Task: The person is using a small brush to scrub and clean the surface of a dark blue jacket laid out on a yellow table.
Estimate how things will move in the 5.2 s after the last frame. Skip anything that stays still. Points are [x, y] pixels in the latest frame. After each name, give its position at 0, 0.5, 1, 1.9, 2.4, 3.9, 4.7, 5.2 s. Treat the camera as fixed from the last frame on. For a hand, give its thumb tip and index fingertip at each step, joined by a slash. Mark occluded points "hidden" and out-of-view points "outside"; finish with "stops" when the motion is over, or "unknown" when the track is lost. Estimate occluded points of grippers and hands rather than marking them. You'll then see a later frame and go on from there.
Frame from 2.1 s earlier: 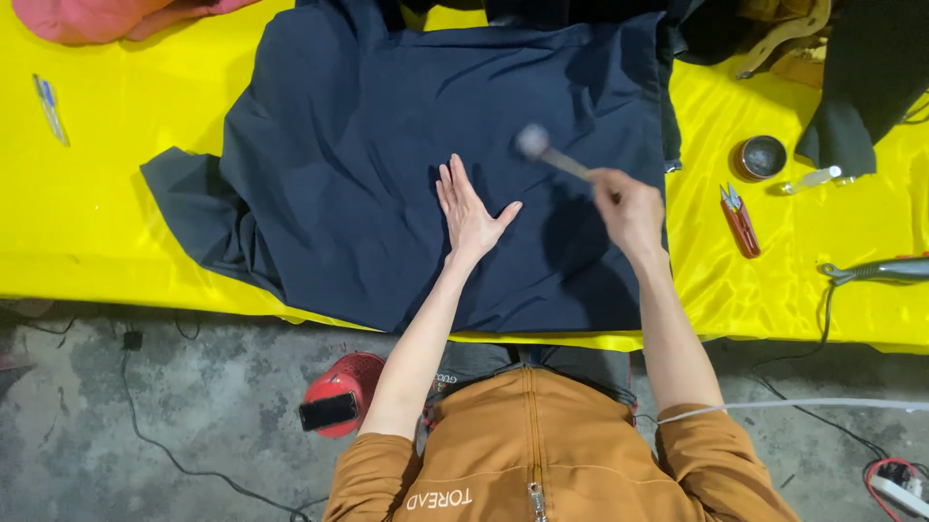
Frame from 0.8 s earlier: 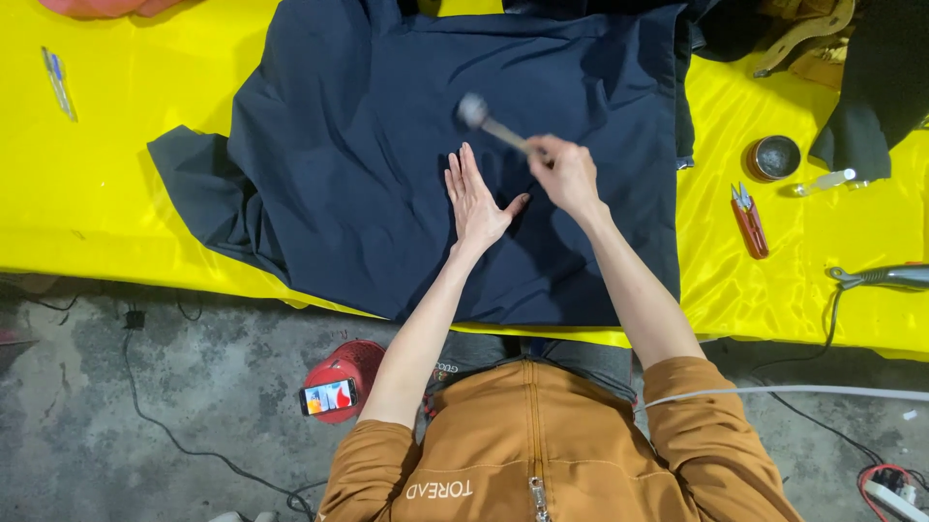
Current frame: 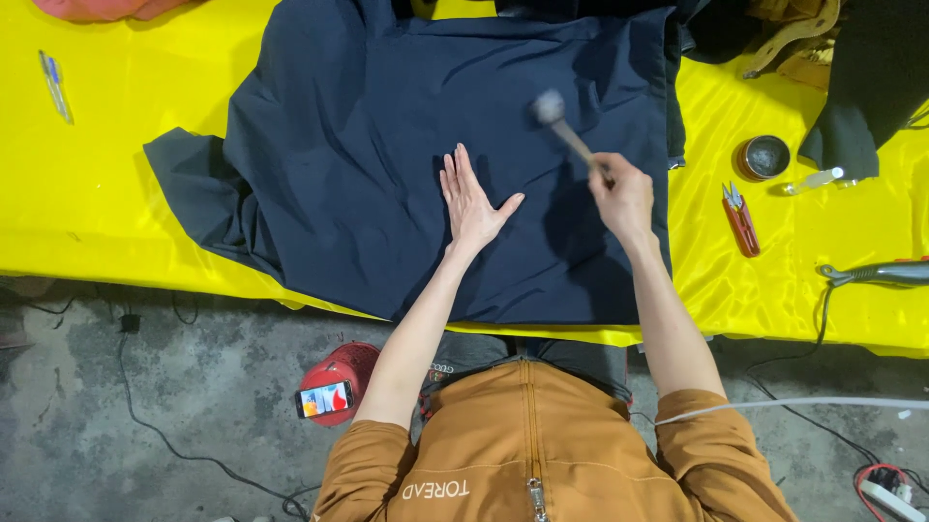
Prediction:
wooden-handled brush with fluffy white tip: [570, 136] [593, 151] [542, 150] [517, 121] [546, 137] [595, 153] [553, 136] [506, 134]
right hand: [585, 179]/[579, 163] [611, 191]/[606, 177] [572, 177]/[564, 164] [537, 156]/[528, 132] [568, 173]/[559, 152] [610, 196]/[606, 179] [576, 172]/[570, 158] [538, 162]/[528, 151]

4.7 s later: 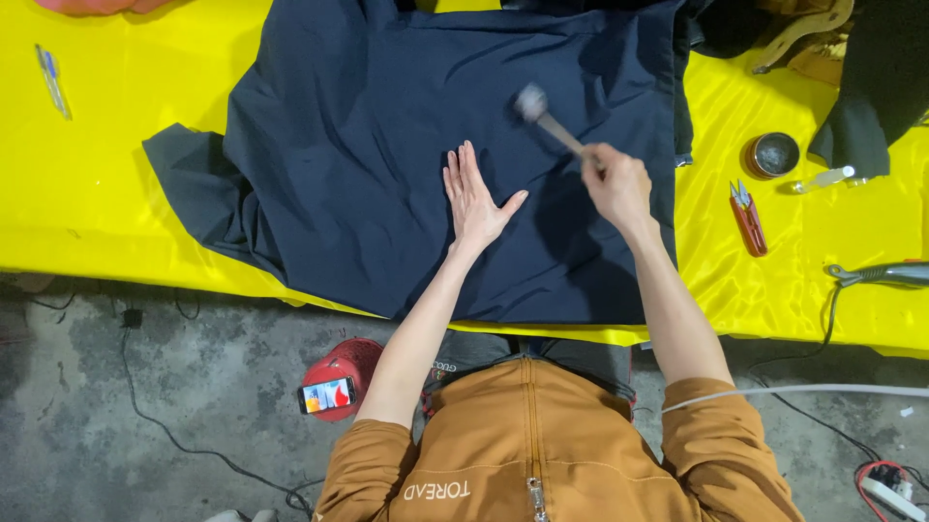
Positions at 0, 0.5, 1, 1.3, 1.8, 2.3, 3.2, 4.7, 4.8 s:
wooden-handled brush with fluffy white tip: [559, 132] [511, 130] [494, 128] [515, 140] [562, 166] [577, 174] [808, 195] [799, 191] [787, 193]
right hand: [582, 169]/[576, 154] [543, 158]/[533, 147] [530, 151]/[521, 135] [552, 162]/[542, 145] [598, 191]/[592, 177] [609, 204]/[601, 190] [803, 236]/[811, 222] [798, 224]/[803, 215] [792, 224]/[798, 215]

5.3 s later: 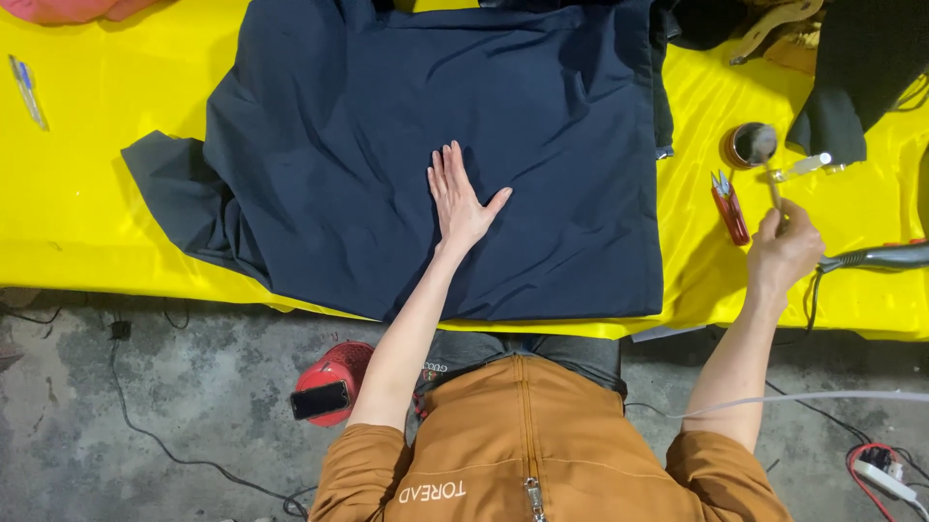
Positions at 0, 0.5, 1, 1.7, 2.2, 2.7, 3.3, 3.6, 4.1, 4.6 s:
wooden-handled brush with fluffy white tip: [772, 181] [778, 182] [779, 180] [762, 152] [580, 137] [582, 136] [504, 172] [502, 146] [481, 138] [530, 114]
right hand: [776, 208]/[778, 200] [775, 210]/[781, 200] [777, 216]/[783, 208] [763, 197]/[762, 186] [615, 163]/[609, 143] [605, 171]/[597, 152] [543, 189]/[532, 175] [538, 170]/[529, 155] [515, 158]/[506, 142] [550, 154]/[543, 137]

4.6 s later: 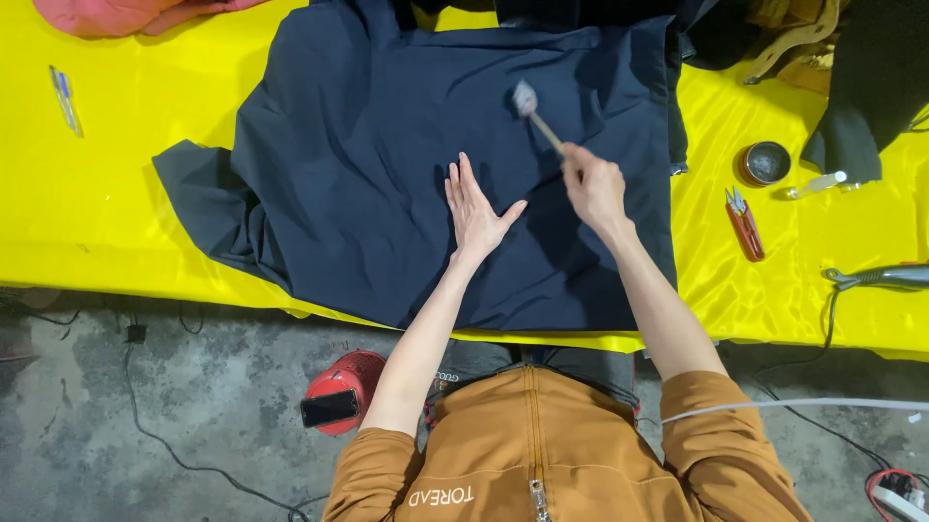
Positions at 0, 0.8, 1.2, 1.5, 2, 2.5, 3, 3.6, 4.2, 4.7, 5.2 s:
wooden-handled brush with fluffy white tip: [544, 129] [551, 183] [603, 155] [601, 168] [601, 149] [556, 155] [528, 164] [531, 126] [536, 147] [589, 147] [554, 193]
right hand: [564, 168]/[557, 151] [593, 203]/[583, 189] [627, 191]/[619, 174] [625, 206]/[615, 191] [616, 194]/[615, 182] [585, 187]/[580, 178] [567, 183]/[558, 178] [549, 162]/[543, 151] [565, 177]/[557, 163] [602, 186]/[600, 172] [594, 216]/[584, 202]

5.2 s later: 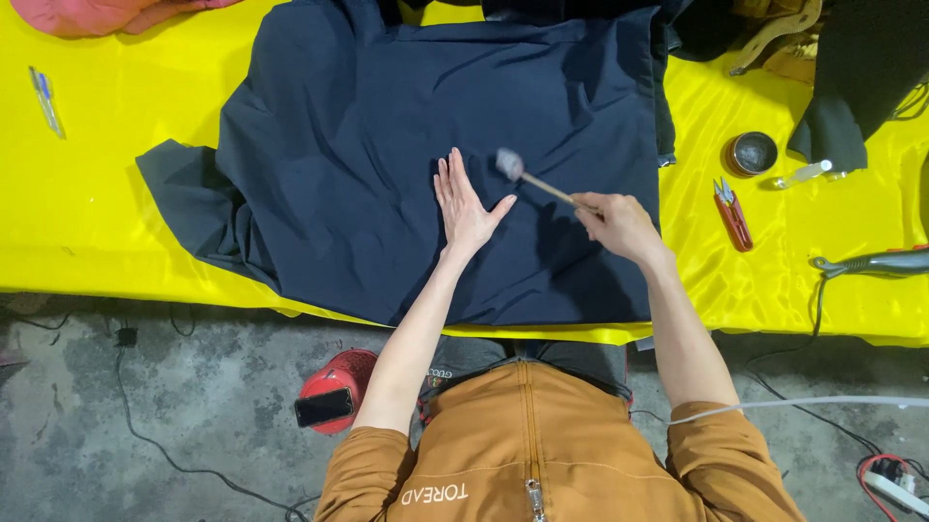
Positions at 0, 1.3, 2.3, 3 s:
wooden-handled brush with fluffy white tip: [544, 186] [569, 148] [563, 143] [547, 124]
right hand: [585, 208]/[575, 194] [581, 188]/[577, 158] [581, 178]/[571, 154] [558, 162]/[551, 143]

